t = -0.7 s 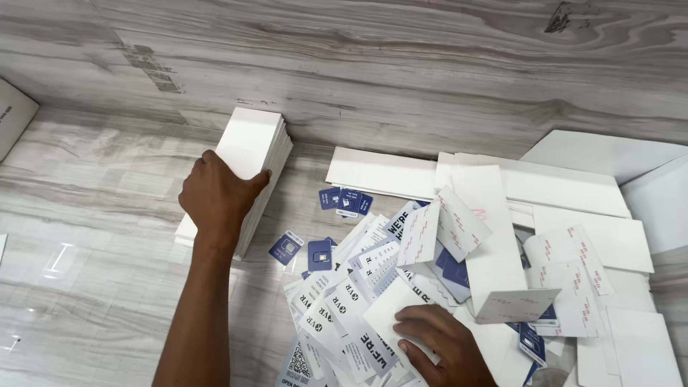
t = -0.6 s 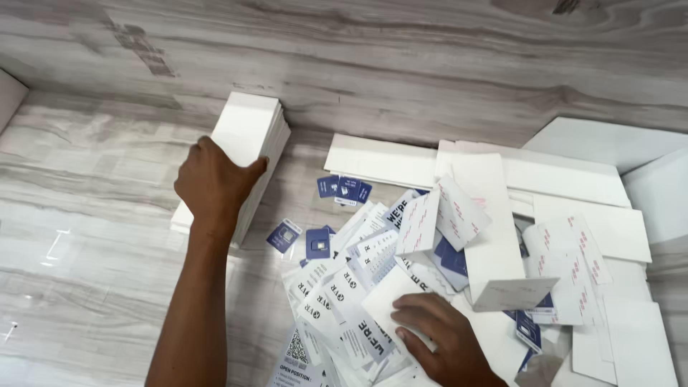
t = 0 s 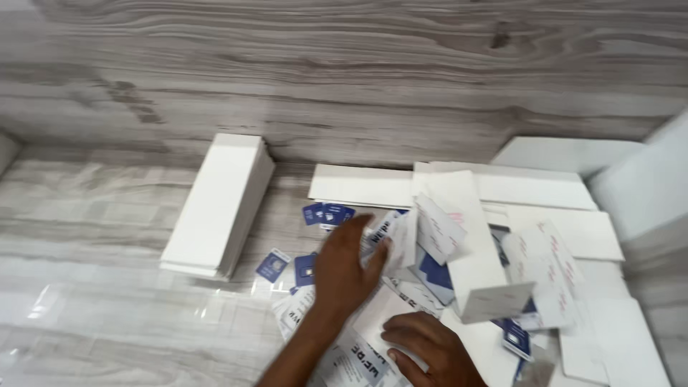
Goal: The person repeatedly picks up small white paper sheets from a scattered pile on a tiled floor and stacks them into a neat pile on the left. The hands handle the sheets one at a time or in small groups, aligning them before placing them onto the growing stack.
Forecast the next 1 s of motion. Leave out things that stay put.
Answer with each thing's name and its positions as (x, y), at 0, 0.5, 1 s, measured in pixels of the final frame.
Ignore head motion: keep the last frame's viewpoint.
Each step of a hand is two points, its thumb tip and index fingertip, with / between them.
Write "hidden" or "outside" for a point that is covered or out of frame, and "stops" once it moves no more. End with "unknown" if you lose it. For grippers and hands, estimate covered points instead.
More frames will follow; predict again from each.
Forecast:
left hand: (387, 242)/(367, 214) (416, 264)/(400, 231) (417, 262)/(400, 230)
right hand: (392, 353)/(387, 337) (504, 307)/(499, 264) (515, 209)/(517, 174)

